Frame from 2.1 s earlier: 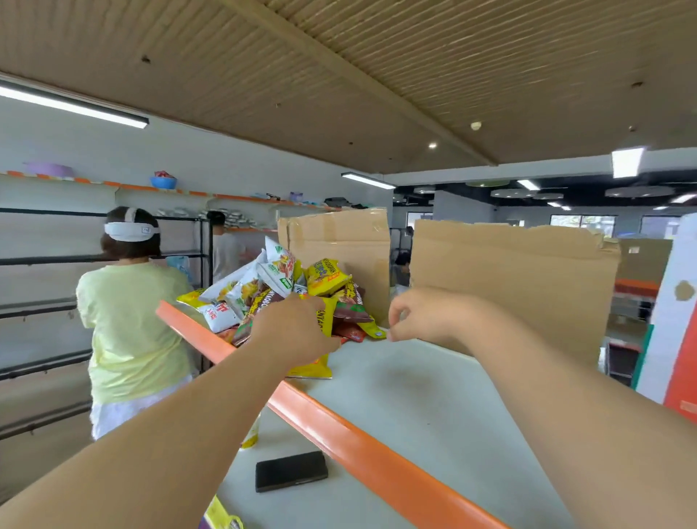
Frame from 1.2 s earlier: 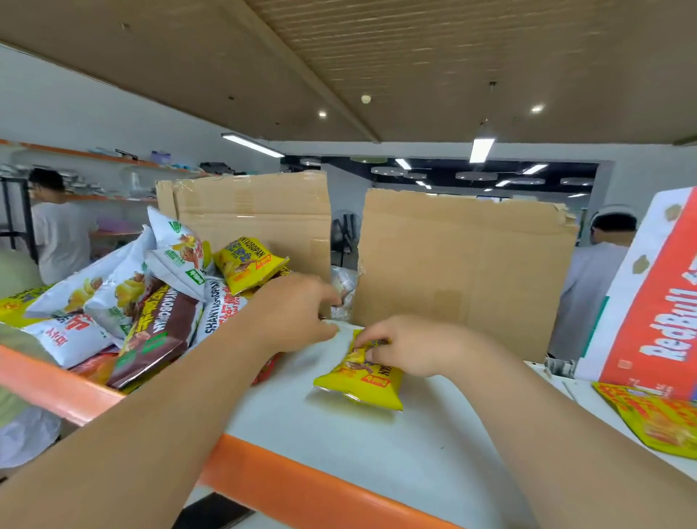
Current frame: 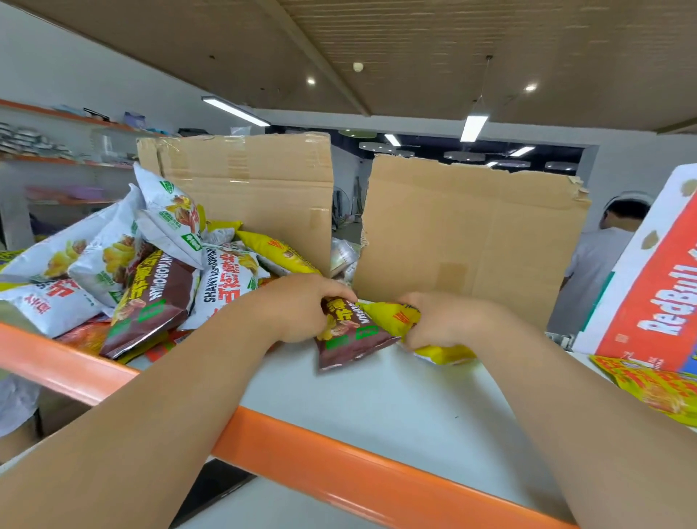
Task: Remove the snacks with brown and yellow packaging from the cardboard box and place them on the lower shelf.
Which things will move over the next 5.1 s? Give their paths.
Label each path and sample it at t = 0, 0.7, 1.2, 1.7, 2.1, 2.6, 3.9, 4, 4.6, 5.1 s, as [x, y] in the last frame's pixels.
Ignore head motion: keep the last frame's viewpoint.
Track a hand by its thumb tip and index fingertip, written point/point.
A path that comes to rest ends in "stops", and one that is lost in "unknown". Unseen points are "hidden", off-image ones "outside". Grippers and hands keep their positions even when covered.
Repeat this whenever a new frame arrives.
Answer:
yellow snack bag: [419, 333] [452, 340] [452, 344] [443, 356] [465, 367] [541, 421] hidden hidden outside outside
brown snack bag: [348, 333] [354, 341] [353, 348] [366, 346] [349, 346] [355, 348] outside outside outside outside
left hand: [324, 319]/[360, 303] [367, 366]/[364, 311] [366, 364]/[364, 315] [354, 340]/[382, 331] [324, 319]/[366, 341] [401, 375]/[383, 322] outside outside outside outside
right hand: [406, 347]/[394, 309] [446, 356]/[400, 310] [433, 357]/[423, 314] [443, 327]/[435, 316] [484, 357]/[456, 343] [466, 411]/[480, 371] outside outside outside outside

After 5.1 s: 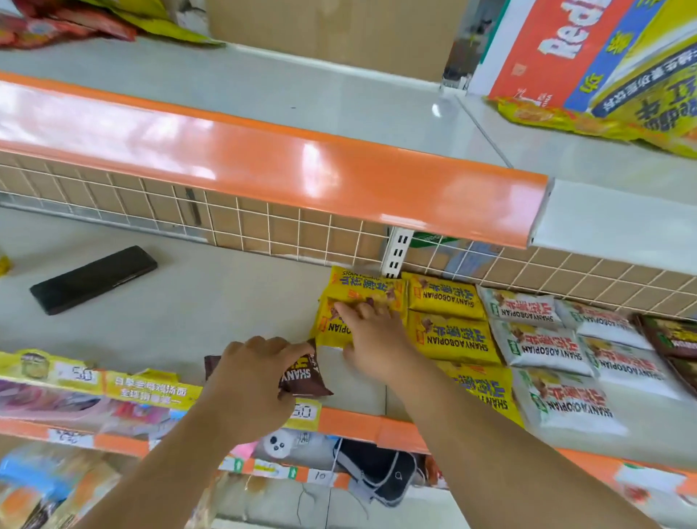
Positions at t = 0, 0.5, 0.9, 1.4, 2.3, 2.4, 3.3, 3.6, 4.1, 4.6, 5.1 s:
yellow snack bag: [348, 325] [351, 325] [350, 326] [365, 330] [392, 342] stops
brown snack bag: [278, 373] [279, 374] [277, 372] [318, 356] outside outside outside outside outside outside outside
left hand: [282, 398]/[307, 353] [302, 403]/[307, 355] [302, 402]/[305, 354] [331, 372]/[335, 339] outside outside outside outside outside outside outside/[674, 445]
right hand: [341, 348]/[339, 300] [338, 343]/[341, 300] [337, 346]/[340, 301] [384, 342]/[390, 311] outside outside outside outside outside outside outside

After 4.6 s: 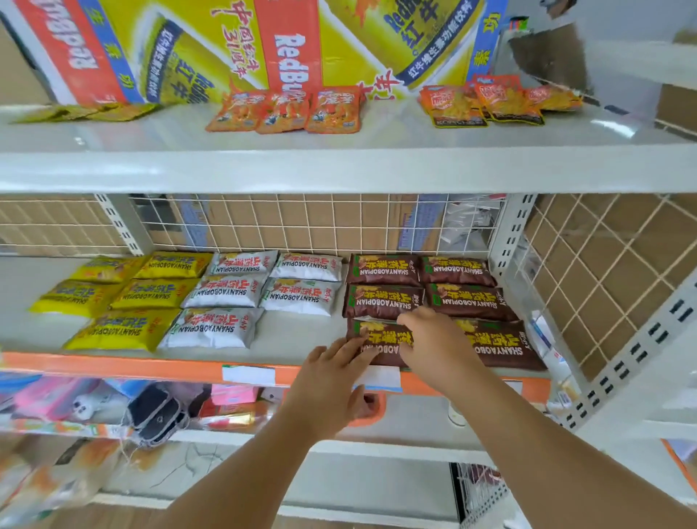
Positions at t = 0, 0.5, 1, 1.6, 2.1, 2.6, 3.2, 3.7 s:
left hand: [362, 391]/[373, 351] [158, 366]/[157, 328] outside outside outside outside outside outside
right hand: [404, 341]/[399, 322] [262, 318]/[259, 295] outside outside outside outside outside outside

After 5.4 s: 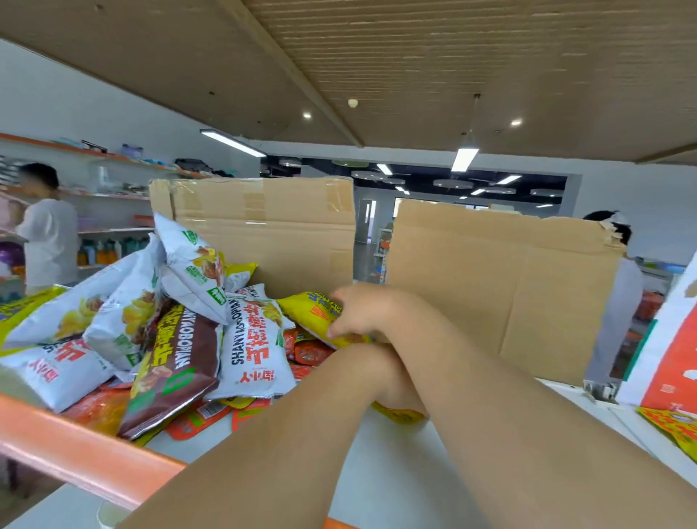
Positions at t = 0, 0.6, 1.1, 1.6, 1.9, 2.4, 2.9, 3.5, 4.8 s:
small flat yellow snack sachet: hidden hidden [439, 391] [565, 353] outside outside outside [667, 430] outside
yellow snack bag: [319, 314] [316, 318] [391, 262] outside outside outside outside outside outside
right hand: [326, 337]/[331, 306] [332, 346]/[340, 315] [395, 284]/[396, 259] outside/[696, 281] outside outside outside outside outside

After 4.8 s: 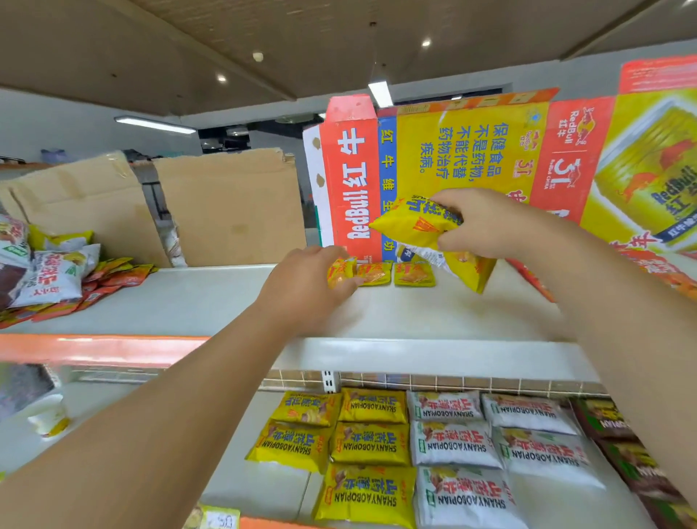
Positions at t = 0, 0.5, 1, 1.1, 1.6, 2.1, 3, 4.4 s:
yellow snack bag: [433, 237] [273, 374] [258, 468] [264, 459] [266, 471] [268, 481] [268, 486] [273, 480]
left hand: [357, 276]/[346, 253] [216, 387]/[222, 356] [203, 485]/[209, 447] [219, 488]/[224, 449] [224, 498]/[224, 466] outside/[220, 494] [231, 521]/[233, 470] [247, 491]/[278, 456]
right hand: [438, 241]/[429, 221] [284, 387]/[278, 368] [270, 480]/[265, 459] [280, 473]/[272, 454] [280, 478]/[260, 443] [239, 505]/[262, 448] [257, 475]/[275, 445] [286, 492]/[284, 464]

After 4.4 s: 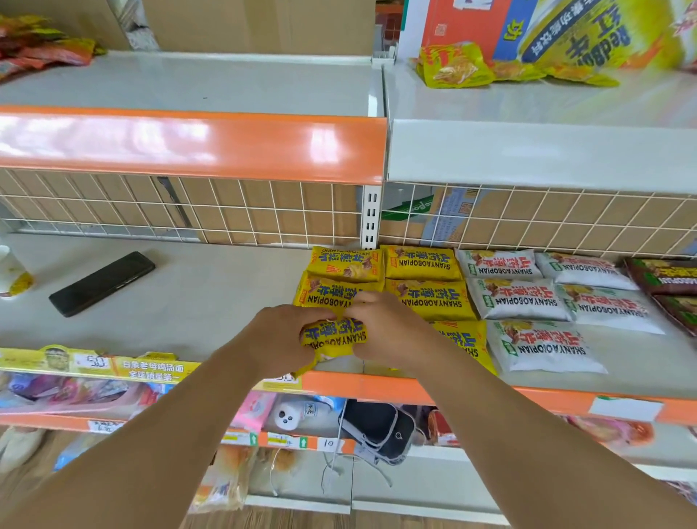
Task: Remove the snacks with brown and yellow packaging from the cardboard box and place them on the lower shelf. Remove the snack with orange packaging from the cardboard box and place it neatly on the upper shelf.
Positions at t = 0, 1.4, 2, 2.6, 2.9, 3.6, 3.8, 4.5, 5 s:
yellow snack bag: [335, 336] [319, 335] [319, 335] [319, 335] hidden hidden hidden hidden hidden
orange and yellow snack sachet: hidden hidden hidden hidden hidden [63, 41] [109, 59] [119, 60] [118, 34]
left hand: [308, 347]/[337, 312] [211, 347]/[202, 302] outside outside [23, 7]/outside [6, 18]/outside [10, 19]/outside [20, 25]/[12, 24] outside
right hand: [356, 347]/[343, 320] [232, 321]/[202, 312] outside outside outside [79, 73]/[115, 81] [98, 55]/[134, 55] [102, 67]/[125, 56] [108, 23]/[126, 41]

